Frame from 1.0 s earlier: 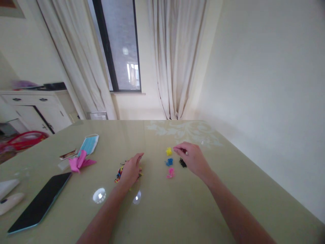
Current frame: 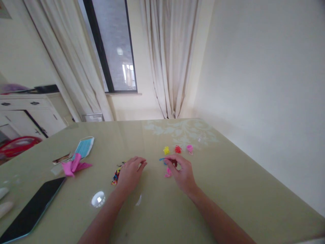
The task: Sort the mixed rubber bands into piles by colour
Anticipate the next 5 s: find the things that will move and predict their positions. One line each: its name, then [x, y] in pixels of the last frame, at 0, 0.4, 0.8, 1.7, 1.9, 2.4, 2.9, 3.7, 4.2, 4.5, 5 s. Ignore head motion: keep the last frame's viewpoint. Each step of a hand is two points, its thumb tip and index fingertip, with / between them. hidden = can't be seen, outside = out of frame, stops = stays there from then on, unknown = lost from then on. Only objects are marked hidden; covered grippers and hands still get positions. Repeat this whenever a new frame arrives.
blue rubber band: [162, 159] [170, 158] [169, 160] [168, 163] hidden hidden hidden hidden hidden hidden hidden
pink rubber band: hidden hidden hidden hidden [152, 165] [159, 167] [167, 160] [171, 158] [171, 162] [170, 171] hidden
left hand: [146, 163]/[147, 163] [139, 166]/[141, 168] [138, 165]/[140, 166] [147, 160]/[148, 160] [153, 163]/[152, 163] [159, 168]/[157, 168] [133, 159]/[134, 160] [135, 163]/[136, 165] [141, 159]/[143, 160] [151, 164]/[153, 164] [162, 173]/[161, 170]
right hand: [166, 160]/[164, 161] [175, 159]/[173, 159] [172, 162]/[171, 161] [169, 161]/[168, 163] [163, 164]/[164, 163] [160, 168]/[160, 169] [169, 161]/[168, 160] [173, 160]/[172, 157] [172, 162]/[171, 161] [169, 170]/[167, 170] [160, 173]/[160, 173]

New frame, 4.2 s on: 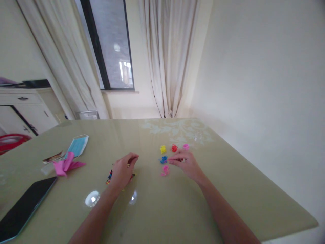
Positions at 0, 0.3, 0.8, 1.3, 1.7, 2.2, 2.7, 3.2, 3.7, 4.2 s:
pink rubber band: [167, 160] [166, 169] hidden hidden hidden hidden hidden hidden hidden hidden
yellow rubber band: hidden hidden [157, 169] [171, 153] [171, 153] [171, 151] [173, 152] [171, 151] [165, 145] hidden
left hand: [137, 158]/[139, 159] [148, 162]/[150, 162] [159, 171]/[157, 168] [136, 165]/[135, 163] [133, 162]/[137, 162] [133, 162]/[138, 159] [134, 163]/[139, 162] [136, 159]/[139, 160] [140, 159]/[144, 159] [146, 159]/[148, 159]
right hand: [168, 160]/[168, 160] [165, 168]/[164, 168] [156, 171]/[156, 171] [173, 153]/[172, 153] [173, 154]/[173, 153] [173, 153]/[174, 152] [174, 153]/[175, 152] [174, 152]/[175, 152] [165, 141]/[165, 142] [167, 145]/[167, 146]

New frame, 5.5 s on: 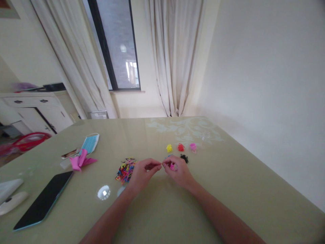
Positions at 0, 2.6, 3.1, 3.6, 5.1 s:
yellow rubber band: [162, 165] [162, 161] [162, 160] [166, 156] [169, 148]
right hand: [164, 165]/[162, 166] [165, 160]/[163, 160] [166, 158]/[163, 158] [169, 156]/[167, 155] [170, 147]/[169, 148]

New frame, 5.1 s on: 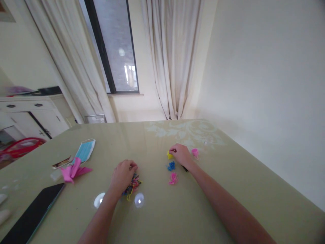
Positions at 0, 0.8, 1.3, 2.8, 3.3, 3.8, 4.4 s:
red rubber band: hidden [153, 163] [181, 154] hidden hidden hidden hidden
pink rubber band: hidden hidden hidden [159, 162] [179, 152] [171, 177] hidden
left hand: [135, 166]/[136, 168] [152, 163]/[152, 164] [135, 171]/[135, 172] [153, 167]/[154, 168] [137, 170]/[138, 173] [141, 164]/[142, 166] [147, 160]/[147, 162]
right hand: [171, 152]/[169, 152] [154, 162]/[153, 165] [182, 152]/[181, 154] [161, 158]/[161, 162] [184, 150]/[182, 154] [174, 175]/[173, 175] [160, 170]/[162, 167]

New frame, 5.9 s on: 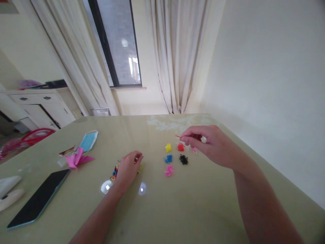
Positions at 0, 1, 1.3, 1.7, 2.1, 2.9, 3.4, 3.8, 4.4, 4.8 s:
blue rubber band: hidden [151, 155] [152, 156] [155, 155] [161, 145] [167, 153] [169, 156] hidden hidden hidden
yellow rubber band: hidden hidden hidden hidden hidden hidden hidden hidden [151, 157] [161, 146]
left hand: [141, 156]/[142, 157] [150, 155]/[149, 155] [151, 157]/[151, 157] [153, 158]/[152, 158] [142, 161]/[141, 158] [140, 161]/[140, 164] [141, 154]/[142, 155] [148, 153]/[147, 152] [150, 153]/[149, 154] [142, 162]/[141, 160]
right hand: [183, 138]/[183, 144] [172, 146]/[172, 148] [154, 158]/[156, 160] [158, 156]/[159, 159] [166, 148]/[166, 151] [173, 150]/[174, 153] [173, 155]/[173, 158] [149, 162]/[154, 159] [153, 158]/[154, 160] [164, 150]/[165, 151]

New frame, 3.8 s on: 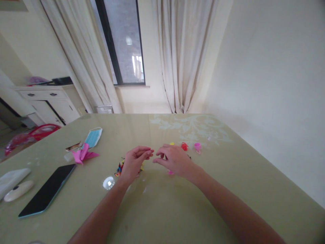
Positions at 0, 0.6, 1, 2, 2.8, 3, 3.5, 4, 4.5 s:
yellow rubber band: hidden [155, 155] [166, 145] hidden hidden hidden hidden hidden hidden
yellow rubber band: hidden hidden hidden hidden [156, 153] [169, 139] [173, 136] [172, 140] [172, 144]
left hand: [152, 151]/[150, 150] [154, 152]/[152, 152] [145, 160]/[144, 158] [150, 152]/[150, 152] [152, 153]/[152, 152] [143, 161]/[143, 162] [141, 159]/[144, 160] [140, 155]/[144, 157] [148, 152]/[147, 153]
right hand: [153, 160]/[157, 157] [156, 156]/[158, 158] [168, 148]/[169, 149] [173, 143]/[172, 144] [160, 150]/[159, 151] [170, 138]/[171, 139] [176, 134]/[178, 136] [174, 137]/[174, 138] [174, 143]/[174, 144]

